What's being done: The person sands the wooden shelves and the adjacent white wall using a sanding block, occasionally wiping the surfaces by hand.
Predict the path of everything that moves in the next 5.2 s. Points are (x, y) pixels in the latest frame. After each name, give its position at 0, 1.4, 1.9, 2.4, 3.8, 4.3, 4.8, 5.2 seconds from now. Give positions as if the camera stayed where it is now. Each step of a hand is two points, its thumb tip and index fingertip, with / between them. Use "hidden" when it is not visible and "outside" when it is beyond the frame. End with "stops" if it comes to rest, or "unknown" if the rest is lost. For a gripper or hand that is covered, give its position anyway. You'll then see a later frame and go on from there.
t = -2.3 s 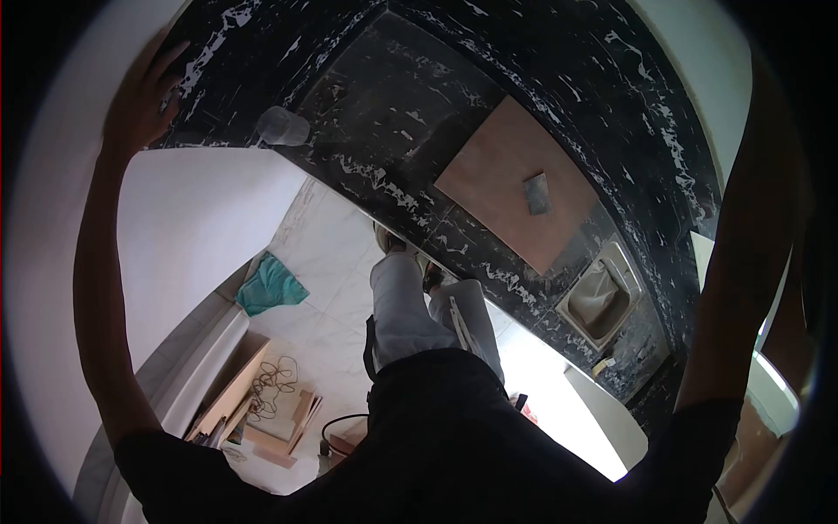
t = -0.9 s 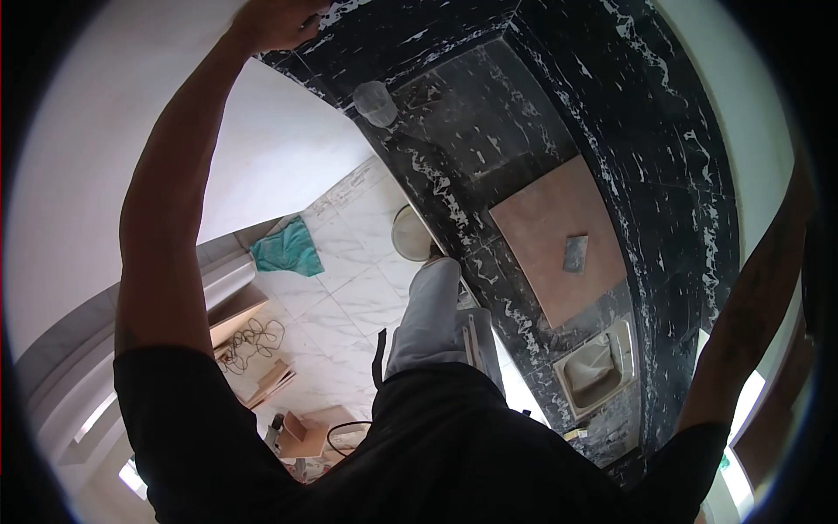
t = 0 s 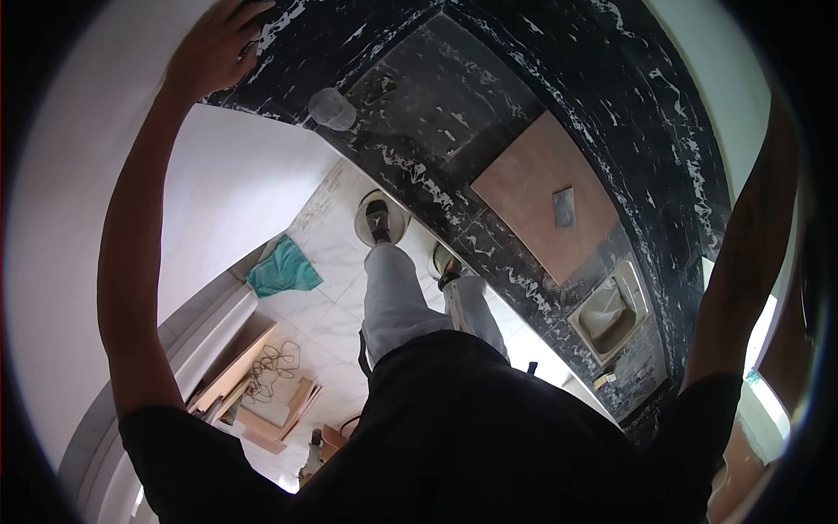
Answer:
left hand: (247, 49)/(242, 39) (247, 48)/(257, 32) (249, 47)/(258, 31) (253, 45)/(259, 33) (251, 47)/(253, 38) unknown

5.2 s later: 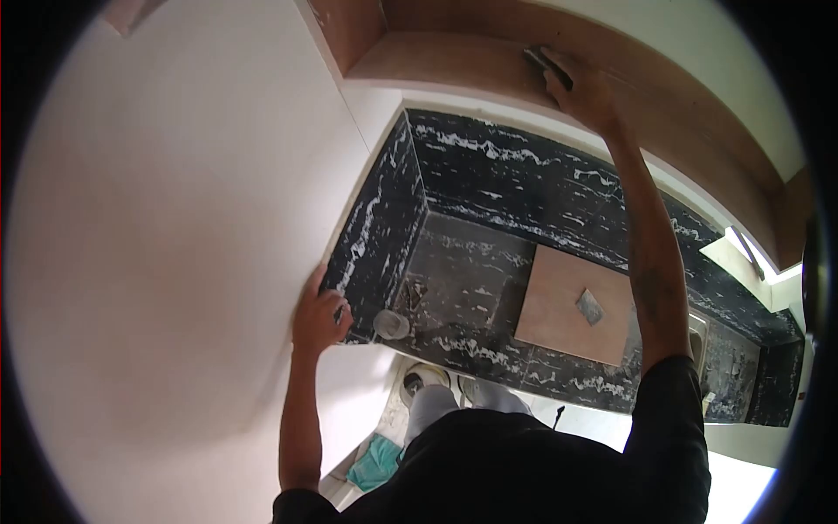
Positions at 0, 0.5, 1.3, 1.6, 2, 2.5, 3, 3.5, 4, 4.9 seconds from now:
dark sandpaper-wrapped sanding block: (547, 67) (555, 65) outside outside outside outside outside outside outside (326, 5)
left hand: (343, 307)/(342, 303) (345, 313)/(344, 306) (353, 295)/(348, 287) stops
right hand: (548, 75)/(545, 48) (556, 74)/(553, 45) (396, 5)/outside outside outside outside outside outside outside (321, 21)/outside

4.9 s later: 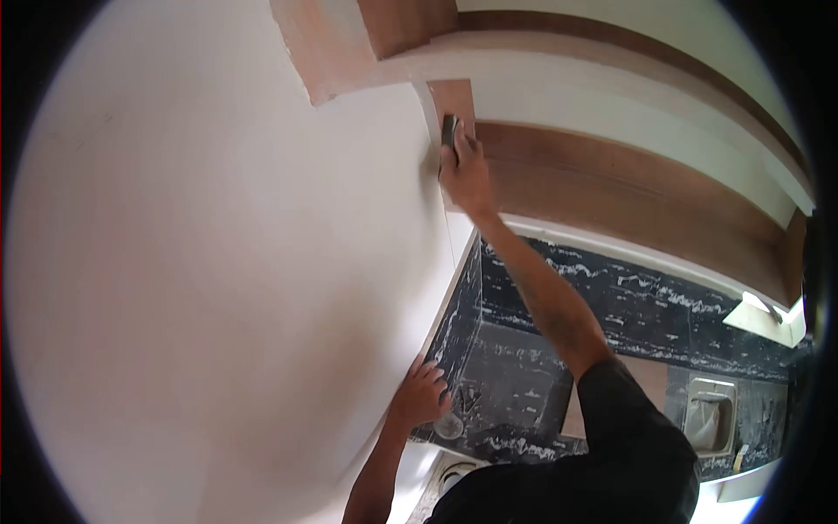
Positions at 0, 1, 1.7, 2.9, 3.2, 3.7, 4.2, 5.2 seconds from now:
dark sandpaper-wrapped sanding block: (449, 134) (446, 154) (448, 135) (515, 335) (543, 367) (564, 388) (474, 205) (452, 187)
left hand: (448, 395)/(442, 387) (449, 392)/(444, 387) (450, 392)/(444, 385) (458, 367)/(456, 354) (453, 229)/(459, 193) (443, 244)/(450, 221) (432, 404)/(431, 392) (430, 418)/(428, 409)
right hand: (445, 149)/(461, 123) (443, 168)/(460, 144) (443, 149)/(464, 122) (518, 332)/(519, 313) (548, 365)/(549, 348) (566, 383)/(565, 370) (474, 200)/(475, 190) (449, 214)/(466, 170)

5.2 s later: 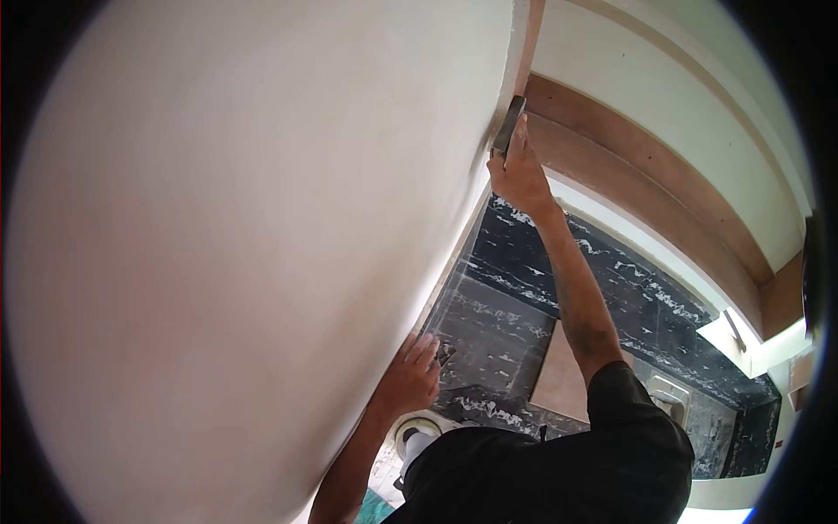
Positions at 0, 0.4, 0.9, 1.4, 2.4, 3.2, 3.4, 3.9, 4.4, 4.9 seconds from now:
dark sandpaper-wrapped sanding block: (508, 128) (507, 127) (509, 123) (512, 117) stops
right hand: (498, 155)/(528, 116) (494, 155)/(526, 120) (489, 143)/(527, 117) (493, 142)/(525, 117) (489, 143)/(522, 124) (490, 138)/(525, 116) (488, 143)/(521, 119) (491, 138)/(525, 116) (491, 136)/(522, 115) (488, 143)/(525, 120)

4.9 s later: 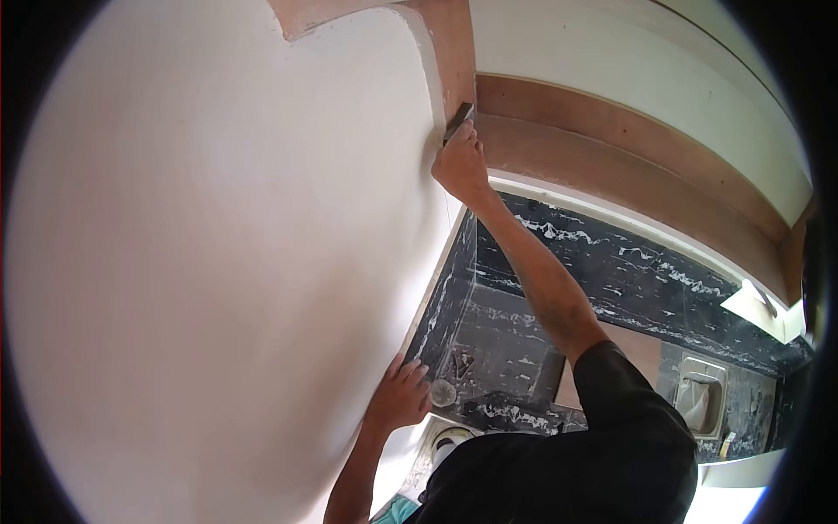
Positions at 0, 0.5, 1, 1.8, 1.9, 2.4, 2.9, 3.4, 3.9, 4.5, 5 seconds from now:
dark sandpaper-wrapped sanding block: (457, 124) (452, 127) (447, 96) (421, 19) (396, 26) (397, 27) (394, 27) (349, 40) (412, 130) (444, 350) (542, 352)
left hand: (427, 394)/(424, 386) (427, 395)/(425, 387) (427, 394)/(425, 387) (427, 394)/(425, 386) (427, 393)/(424, 385) (427, 397)/(423, 389) (428, 395)/(424, 389) (427, 393)/(423, 387) (436, 386)/(428, 358) (435, 370)/(432, 348) (476, 301)/(460, 271)
right hand: (438, 160)/(471, 127) (437, 159)/(467, 125) (432, 122)/(460, 89) (398, 27)/outside (389, 34)/outside (394, 34)/(438, 9) (384, 29)/(433, 2) (343, 61)/(402, 13) (395, 179)/(438, 111) (465, 383)/(480, 337) (553, 342)/(531, 342)

